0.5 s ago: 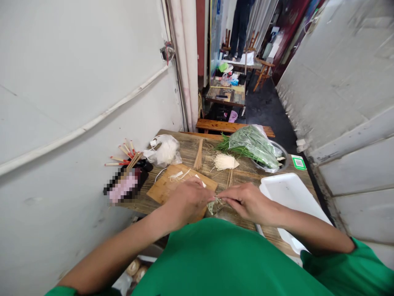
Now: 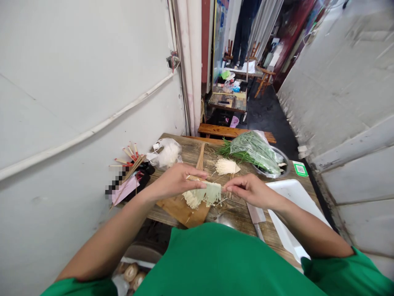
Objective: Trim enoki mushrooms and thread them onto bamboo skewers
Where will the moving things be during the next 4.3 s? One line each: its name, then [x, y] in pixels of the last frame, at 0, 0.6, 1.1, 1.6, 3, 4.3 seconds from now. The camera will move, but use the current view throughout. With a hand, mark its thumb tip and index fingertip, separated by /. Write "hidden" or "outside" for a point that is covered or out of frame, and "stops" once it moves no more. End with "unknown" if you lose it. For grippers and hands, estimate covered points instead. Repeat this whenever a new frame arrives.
enoki mushrooms on a bamboo skewer: [211, 192] [212, 188] [211, 181] [211, 183] [214, 175] [211, 145]
left hand: [206, 185]/[210, 176] [206, 184]/[211, 173] [200, 172]/[202, 172] [204, 174]/[207, 174] [205, 163]/[205, 161] [187, 147]/[196, 147]
right hand: [227, 189]/[222, 193] [227, 185]/[224, 190] [229, 179]/[226, 184] [229, 181]/[227, 186] [234, 175]/[231, 180] [241, 157]/[237, 160]

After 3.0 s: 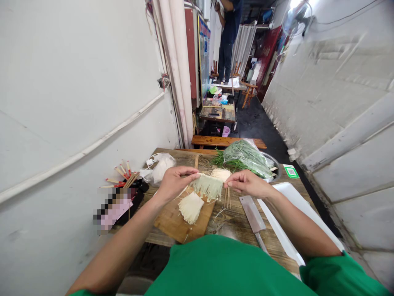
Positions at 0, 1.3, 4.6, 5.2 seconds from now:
enoki mushrooms on a bamboo skewer: [209, 186] [204, 158] [224, 174] [224, 174]
steel cleaver: [254, 217] [254, 217] [262, 220] [210, 200]
left hand: [199, 175]/[199, 173] [181, 162]/[190, 161] [203, 201]/[194, 191] [204, 197]/[196, 188]
right hand: [227, 184]/[225, 189] [232, 167]/[229, 169] [263, 230]/[264, 229] [219, 199]/[222, 202]

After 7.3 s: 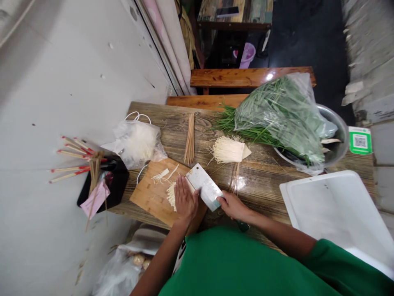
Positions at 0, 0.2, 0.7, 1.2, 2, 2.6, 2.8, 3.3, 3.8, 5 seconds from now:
steel cleaver: [205, 187] [205, 187] [205, 187] [204, 186] [200, 185] [194, 185] [189, 186] [181, 191] [176, 195] [196, 186]
left hand: [196, 190]/[184, 178] [196, 190]/[185, 178] [196, 190]/[185, 178] [197, 190]/[185, 178] [197, 191]/[184, 178] [195, 193]/[181, 181] [191, 195]/[178, 183] [183, 199]/[171, 187] [178, 200]/[167, 187] [199, 194]/[185, 180]
right hand: [218, 198]/[219, 203] [218, 198]/[219, 203] [218, 198]/[220, 203] [216, 196]/[217, 200] [211, 195]/[213, 199] [204, 199]/[205, 202] [201, 203]/[201, 204] [194, 212]/[193, 211] [187, 216]/[185, 215] [204, 202]/[206, 203]

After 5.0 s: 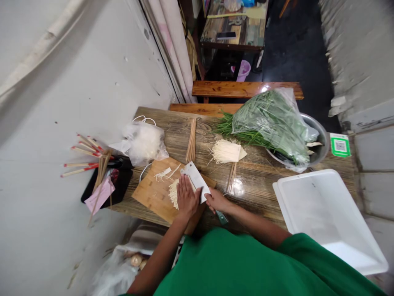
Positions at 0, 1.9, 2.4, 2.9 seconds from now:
steel cleaver: [197, 183] [137, 231] [97, 273] [100, 233]
flat slice of enoki mushrooms: [177, 192] [150, 199] [143, 194] [137, 190]
left hand: [200, 189]/[188, 177] [138, 224]/[123, 193] unknown
right hand: [204, 197]/[206, 198] [158, 265]/[159, 260] [102, 293]/[115, 279] [95, 244]/[106, 248]

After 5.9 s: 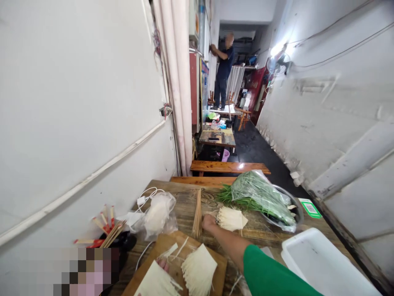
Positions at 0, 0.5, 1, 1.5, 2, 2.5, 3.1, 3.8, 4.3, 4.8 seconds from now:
bamboo skewer: hidden hidden [205, 237] [249, 292] outside outside outside outside outside outside

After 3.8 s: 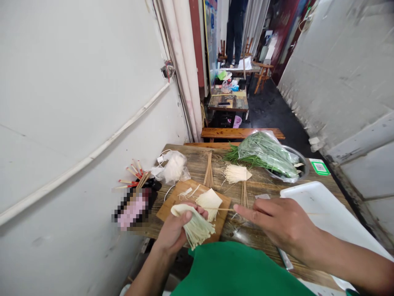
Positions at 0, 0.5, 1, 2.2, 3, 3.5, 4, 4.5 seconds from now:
left hand: [191, 214]/[192, 208] [193, 216]/[194, 210] [195, 214]/[196, 208] [197, 214]/[199, 210] [201, 212]/[200, 210] [201, 211]/[202, 207] [202, 214]/[203, 209] [203, 218]/[203, 212]

